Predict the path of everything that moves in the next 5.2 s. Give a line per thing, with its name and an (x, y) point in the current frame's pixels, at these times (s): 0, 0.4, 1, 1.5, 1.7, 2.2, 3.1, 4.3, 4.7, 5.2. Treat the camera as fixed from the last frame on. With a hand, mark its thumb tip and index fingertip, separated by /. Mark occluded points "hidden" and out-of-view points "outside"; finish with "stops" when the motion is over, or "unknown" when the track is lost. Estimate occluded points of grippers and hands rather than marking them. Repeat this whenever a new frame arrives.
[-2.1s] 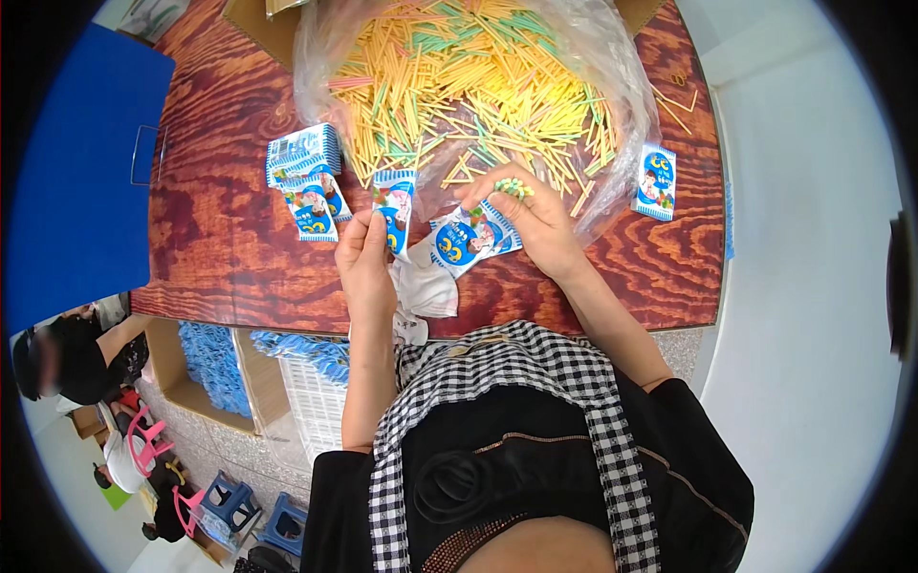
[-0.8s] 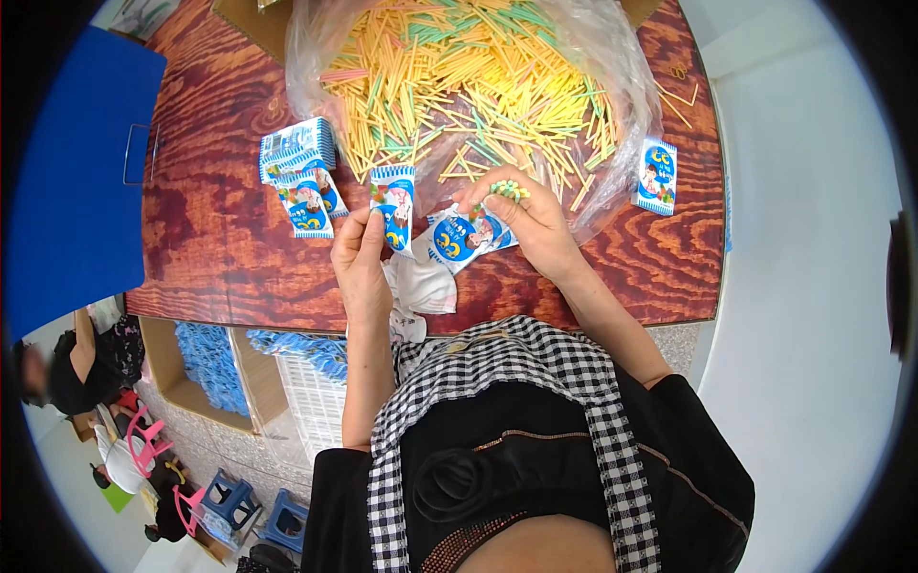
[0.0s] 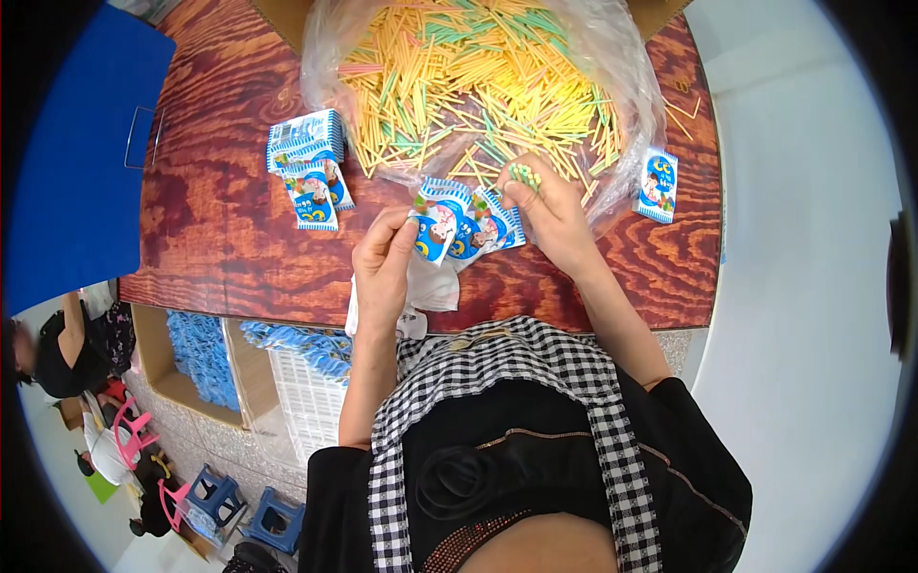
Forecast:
blue cartoon candy packet: (439, 222) (435, 224) (434, 223) (433, 222) (466, 228) (477, 229) (452, 222) (455, 226) (406, 237) (356, 251)
bundle of colored candy sticks: (524, 176) (524, 187) (526, 192) (526, 193) (550, 165) (513, 180) hidden hidden hidden hidden
left hand: (415, 225)/(425, 215) (412, 228)/(422, 214) (411, 228)/(417, 213) (410, 227)/(417, 212) (436, 229)/(445, 219) (451, 231)/(460, 220) (431, 227)/(439, 209) (442, 231)/(441, 217) (413, 244)/(405, 231) (341, 237)/(337, 234)
right hand: (508, 183)/(502, 183) (506, 194)/(498, 192) (505, 200)/(497, 200) (505, 200)/(496, 201) (534, 165)/(513, 173) (498, 179)/(479, 180) (551, 163)/(553, 157) (480, 206)/(474, 191) (433, 235)/(416, 216) (391, 270)/(388, 242)

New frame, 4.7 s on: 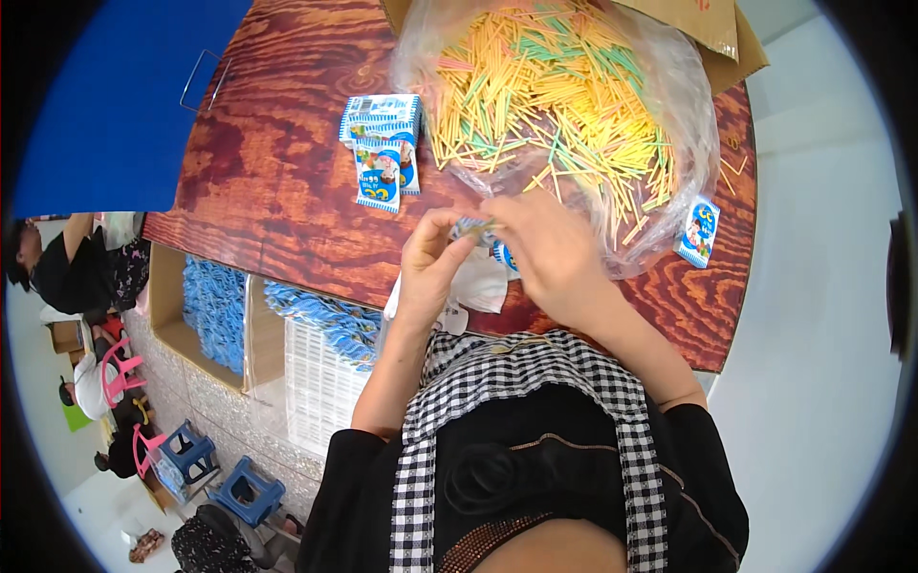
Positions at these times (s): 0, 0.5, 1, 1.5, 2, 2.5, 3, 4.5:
blue cartoon candy packet: (470, 229) (411, 235) (380, 177) (380, 185) stops
blue cartoon candy packet: hidden hidden (529, 240) (535, 235) (545, 242) (541, 241) (545, 253) (492, 224)
small bunch of blue candy packets: (505, 258) (505, 258) (505, 258) (505, 258) (505, 258) (505, 258) (505, 258) (517, 218)
left hand: (473, 238)/(468, 224) (400, 218)/(397, 215) (368, 161)/(346, 154) (519, 247)/(510, 230) (512, 263)/(511, 253) (517, 261)/(516, 251) (514, 267)/(517, 258) (478, 213)/(487, 194)
right hand: (502, 232)/(493, 209) (452, 258)/(452, 231) (547, 241)/(563, 222) (553, 250)/(562, 228) (577, 259)/(581, 228) (563, 247)/(571, 221) (580, 251)/(581, 222) (576, 253)/(574, 241)

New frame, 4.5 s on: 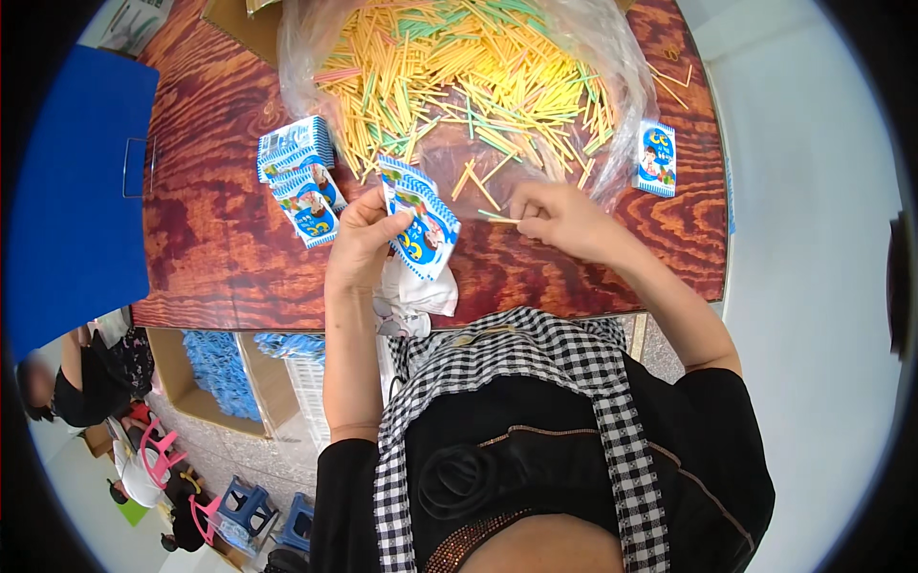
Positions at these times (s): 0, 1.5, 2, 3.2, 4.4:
blue cartoon candy packet: (419, 226) (415, 244) (421, 258) (413, 240) (322, 206)
small bunch of blue candy packets: (430, 218) (428, 247) (417, 265) (417, 248) (321, 213)
stack of blue candy packets: (294, 146) (294, 146) (294, 146) (294, 146) (273, 158)
left hand: (408, 216)/(412, 194) (407, 243)/(408, 220) (409, 257)/(404, 241) (401, 242)/(396, 223) (307, 199)/(295, 183)
right hand: (526, 223)/(521, 211) (423, 160)/(426, 151) (410, 161)/(391, 150) (414, 170)/(389, 159) (280, 144)/(287, 135)

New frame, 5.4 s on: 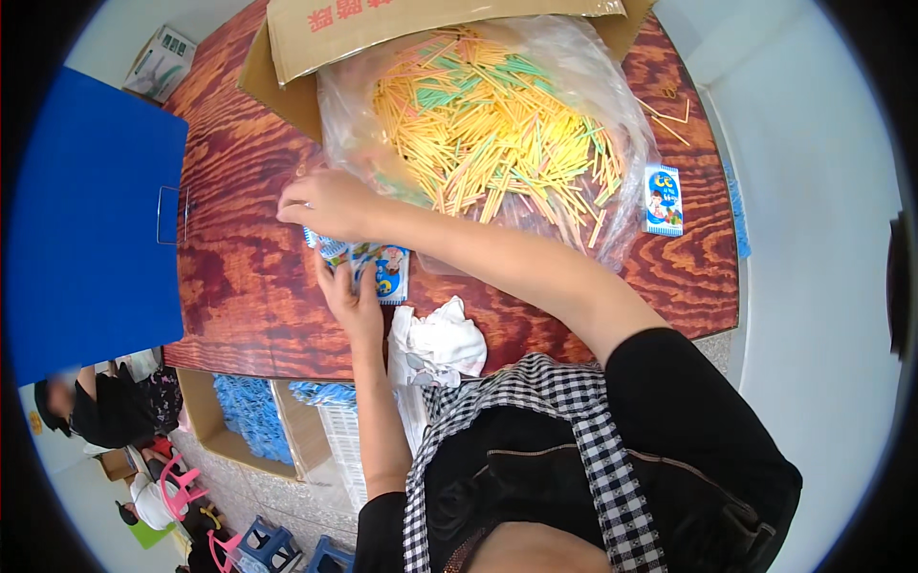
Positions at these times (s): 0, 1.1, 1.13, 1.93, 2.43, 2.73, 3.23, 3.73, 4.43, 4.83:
blue cartoon candy packet: (376, 271) (495, 252) (494, 254) (493, 257) (463, 366) (478, 340) (473, 264) (480, 264) (474, 266) (473, 209)
small bunch of blue candy packets: (392, 276) (512, 244) (512, 246) (509, 261) (482, 269) (478, 268) (508, 256) stops
stack of blue candy packets: (328, 236) (335, 216) stops
white cloth: (436, 342) (436, 342) (436, 342) (436, 342) (432, 334) (456, 318) (467, 329) stops
bundle of colored candy sticks: hidden hidden hidden hidden hidden hidden hidden hidden (487, 121) (557, 127)
left hand: (367, 267)/(356, 259) (474, 238)/(469, 234) (474, 239)/(468, 235) (480, 259)/(476, 260) (445, 365)/(444, 359) (461, 339)/(461, 334) (461, 254)/(469, 255) (464, 266)/(468, 263) (460, 266)/(463, 264) (456, 223)/(469, 223)
right hand: (282, 218)/(287, 213) (518, 236)/(517, 216) (518, 237)/(518, 216) (507, 231)/(513, 230) (494, 241)/(485, 228) (492, 254)/(488, 244) (484, 172)/(468, 159) (499, 225)/(496, 216) (510, 133)/(504, 122) (538, 111)/(523, 111)

